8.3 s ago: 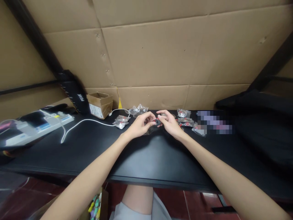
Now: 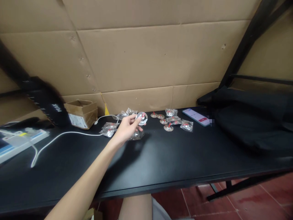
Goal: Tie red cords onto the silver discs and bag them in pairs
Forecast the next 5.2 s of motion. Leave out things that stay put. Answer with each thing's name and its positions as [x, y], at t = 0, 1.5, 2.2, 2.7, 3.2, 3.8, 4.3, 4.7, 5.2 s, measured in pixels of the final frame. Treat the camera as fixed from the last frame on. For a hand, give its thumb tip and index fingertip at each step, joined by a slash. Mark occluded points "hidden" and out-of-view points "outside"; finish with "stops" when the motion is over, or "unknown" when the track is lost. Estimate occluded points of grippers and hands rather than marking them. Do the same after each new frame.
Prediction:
pair of silver discs with red cord: [142, 118] [143, 118] [142, 118] [142, 117] [139, 117] [138, 119] [140, 122] [140, 124] [140, 127]
left hand: [144, 117]/[145, 118] [145, 118]/[145, 119] [144, 117]/[144, 117] [143, 116]/[145, 118] [141, 115]/[143, 117] [142, 118]/[145, 118] [143, 121]/[145, 122] [143, 120]/[143, 120] [143, 139]/[140, 133]

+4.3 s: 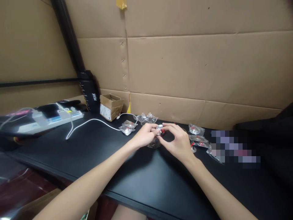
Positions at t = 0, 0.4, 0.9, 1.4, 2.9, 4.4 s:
pair of silver discs with red cord: [160, 130] [159, 132] [159, 135] [165, 139] [167, 139] [164, 142]
small clear plastic bag: [154, 143] [154, 143] [154, 140] [158, 138] [161, 140] [160, 141]
left hand: [164, 130]/[166, 132] [165, 130]/[164, 129] [159, 149]/[157, 142] [161, 145]/[162, 136] [165, 142]/[164, 138] [165, 147]/[165, 139]
right hand: [162, 135]/[160, 131] [163, 137]/[161, 130] [157, 139]/[163, 131] [168, 146]/[167, 135] [170, 144]/[168, 133] [167, 145]/[166, 140]

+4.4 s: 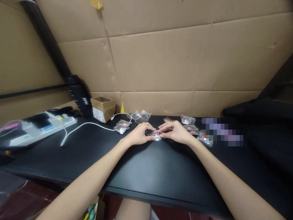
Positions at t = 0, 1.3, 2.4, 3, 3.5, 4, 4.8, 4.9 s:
small clear plastic bag: [152, 134] [155, 137] [156, 137] [158, 136] [157, 136] [155, 136] [154, 135] [152, 134]
left hand: [158, 139]/[159, 132] [161, 147]/[162, 134] [163, 144]/[163, 135] [162, 138]/[161, 134] [162, 139]/[160, 133] [160, 145]/[159, 132] [161, 142]/[159, 131] [160, 140]/[157, 128]
right hand: [160, 137]/[159, 133] [164, 134]/[166, 131] [162, 135]/[164, 132] [164, 135]/[169, 130] [162, 136]/[165, 131] [162, 136]/[165, 131] [158, 131]/[160, 127] [157, 134]/[160, 128]

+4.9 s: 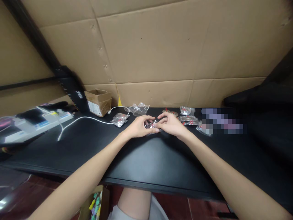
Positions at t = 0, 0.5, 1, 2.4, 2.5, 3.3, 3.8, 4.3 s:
left hand: [158, 132]/[156, 120] [150, 123]/[151, 123] [150, 121]/[151, 124] [150, 121]/[150, 122] [150, 121]/[150, 122] [149, 122]/[147, 121] [147, 122]/[150, 122] [147, 124]/[148, 121]
right hand: [156, 126]/[158, 119] [154, 128]/[158, 123] [155, 127]/[155, 128] [156, 123]/[156, 121] [157, 123]/[156, 119] [159, 124]/[161, 118] [160, 124]/[154, 125] [161, 123]/[158, 125]

